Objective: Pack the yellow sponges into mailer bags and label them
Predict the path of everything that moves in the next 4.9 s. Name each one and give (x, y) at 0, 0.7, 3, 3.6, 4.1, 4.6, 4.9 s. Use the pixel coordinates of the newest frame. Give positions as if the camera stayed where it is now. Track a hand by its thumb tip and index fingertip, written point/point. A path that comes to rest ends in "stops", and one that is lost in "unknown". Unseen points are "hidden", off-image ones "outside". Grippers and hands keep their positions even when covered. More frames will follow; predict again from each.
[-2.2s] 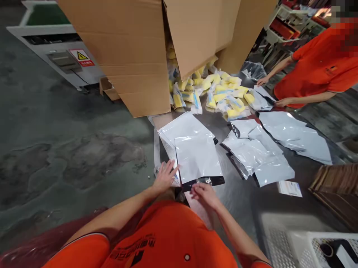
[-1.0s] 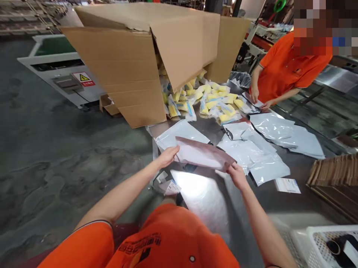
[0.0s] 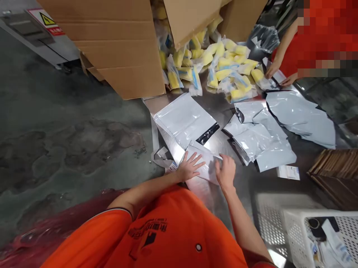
white poly mailer bag: (205, 162) (210, 167) (250, 137) (246, 134) (242, 133) stops
yellow sponge in clear wrapper: (173, 77) (173, 77) (173, 77) (173, 77) (173, 77) (179, 77) (179, 73)
left hand: (199, 174)/(205, 163) (196, 146)/(197, 151) (200, 173)/(202, 158) unknown
right hand: (217, 161)/(218, 156) (198, 148)/(197, 149) (238, 144)/(243, 142) (177, 168)/(176, 163) (217, 144)/(217, 143) (212, 145)/(210, 143) (213, 145)/(210, 146)

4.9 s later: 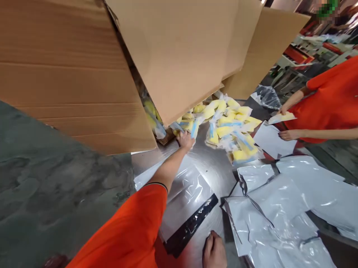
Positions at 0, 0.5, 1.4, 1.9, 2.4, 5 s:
white poly mailer bag: (185, 199) (185, 199) (176, 201) (175, 197) (173, 198) (184, 261)
yellow sponge in clear wrapper: (192, 130) (221, 264) outside (192, 261) (215, 248) hidden
yellow sponge in clear wrapper: (179, 129) (202, 242) outside stops
left hand: (195, 138)/(191, 135) outside (188, 236)/(186, 227) (179, 221)/(180, 225) (179, 226)/(183, 222) outside
right hand: (211, 238)/(208, 233) outside/(217, 256) outside outside (211, 266)/(210, 257) unknown

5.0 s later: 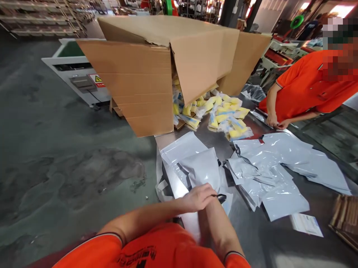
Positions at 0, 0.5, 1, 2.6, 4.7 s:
white poly mailer bag: (202, 171) (209, 187) (201, 182) (194, 179) (193, 196)
left hand: (209, 192)/(215, 192) (194, 202)/(199, 185) (182, 169)/(183, 169) (171, 204)/(171, 203) (175, 179)/(171, 185)

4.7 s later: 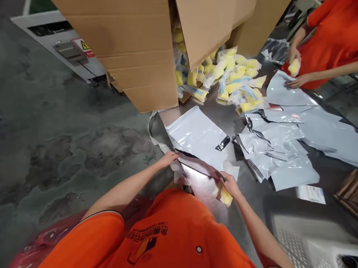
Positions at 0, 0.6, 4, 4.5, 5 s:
white poly mailer bag: (200, 168) (205, 162) (251, 144) stops
left hand: (182, 153)/(178, 159) (191, 158)/(192, 148) (212, 180)/(214, 167) (132, 192)/(134, 198) unknown

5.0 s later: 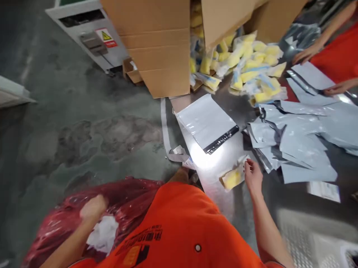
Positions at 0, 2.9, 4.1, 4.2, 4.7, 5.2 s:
white poly mailer bag: (207, 124) (205, 123) (204, 151) (204, 151) stops
right hand: (245, 162)/(245, 160) (208, 142)/(207, 146) (221, 166)/(225, 175) (220, 167)/(224, 175) (216, 153)/(219, 159) (202, 134)/(202, 138)

